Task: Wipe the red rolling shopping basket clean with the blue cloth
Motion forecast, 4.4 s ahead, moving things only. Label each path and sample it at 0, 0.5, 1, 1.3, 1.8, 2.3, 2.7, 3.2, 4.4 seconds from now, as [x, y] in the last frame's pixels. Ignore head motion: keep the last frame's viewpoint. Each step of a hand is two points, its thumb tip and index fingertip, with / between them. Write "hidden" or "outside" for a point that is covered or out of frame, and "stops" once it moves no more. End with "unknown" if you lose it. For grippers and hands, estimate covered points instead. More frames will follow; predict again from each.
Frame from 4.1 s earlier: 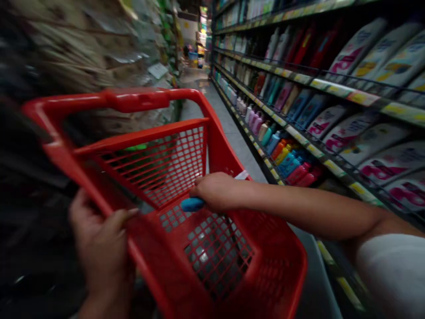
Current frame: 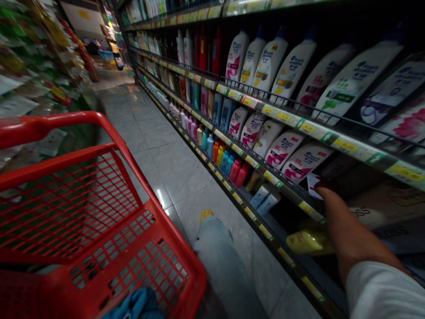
red rolling shopping basket: [100, 230] [100, 230] [100, 230] [100, 230] [100, 230] [100, 230] [100, 230] hidden [135, 258]

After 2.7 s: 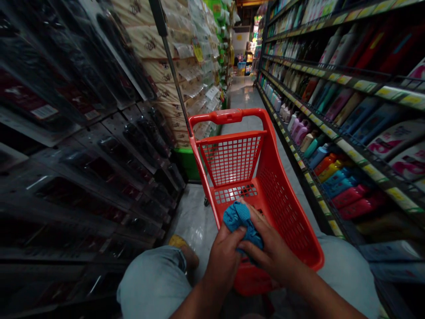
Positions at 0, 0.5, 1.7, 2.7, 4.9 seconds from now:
red rolling shopping basket: [247, 191] hidden [235, 189] [230, 193] [231, 194]
blue cloth: [241, 226] [221, 215] [203, 182] [221, 251] [283, 186]
right hand: [240, 240]/[238, 204] [223, 223]/[210, 209] [201, 182]/[199, 176] [223, 260]/[217, 250] [261, 202]/[263, 205]

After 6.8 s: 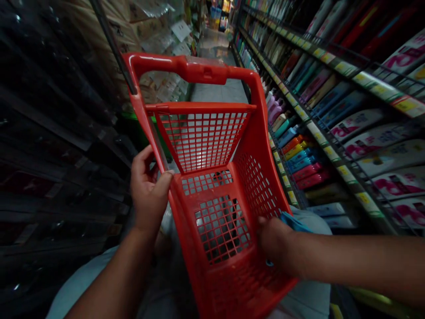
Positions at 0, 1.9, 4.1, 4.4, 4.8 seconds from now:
red rolling shopping basket: [214, 186] [217, 158] [208, 144] [215, 137] [213, 135]
blue cloth: hidden [238, 225] [256, 146] [245, 160] [272, 126]
left hand: [173, 171]/[156, 146] [247, 222]/[233, 198] [199, 197]/[196, 178] [257, 133]/[247, 124] [250, 136]/[241, 130]

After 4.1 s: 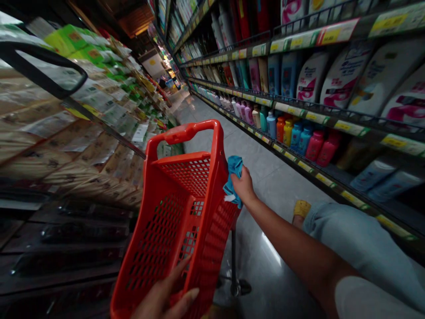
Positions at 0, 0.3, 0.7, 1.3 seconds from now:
red rolling shopping basket: [183, 222] [173, 225] [171, 224] [182, 218]
blue cloth: [233, 179] [235, 196] [223, 165] [231, 161]
left hand: [188, 291]/[187, 262] [209, 188]/[203, 179] [206, 195]/[201, 188] [201, 213]/[202, 205]
right hand: [233, 175]/[231, 170] [235, 192]/[234, 190] [222, 174]/[220, 161] [239, 172]/[225, 162]

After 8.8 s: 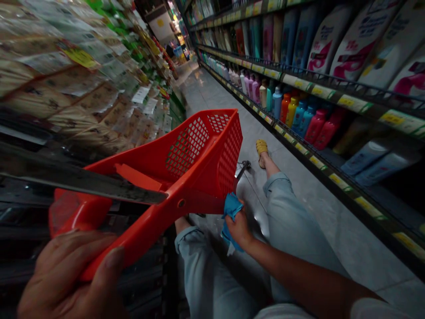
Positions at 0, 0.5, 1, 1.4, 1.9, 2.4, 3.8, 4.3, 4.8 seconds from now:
red rolling shopping basket: hidden hidden [172, 178] [173, 173] [174, 167] [174, 172] [179, 176] [188, 175] [180, 170]
blue cloth: [232, 217] [219, 175] [208, 181] [229, 173] [212, 195] [222, 215] [253, 172] [273, 176] [270, 181]
right hand: [228, 214]/[225, 206] [217, 186]/[213, 169] [212, 180]/[210, 165] [226, 176]/[229, 163] [216, 199]/[216, 187] [224, 200]/[226, 194] [255, 167]/[260, 160] [275, 163]/[278, 159] [270, 172]/[271, 162]

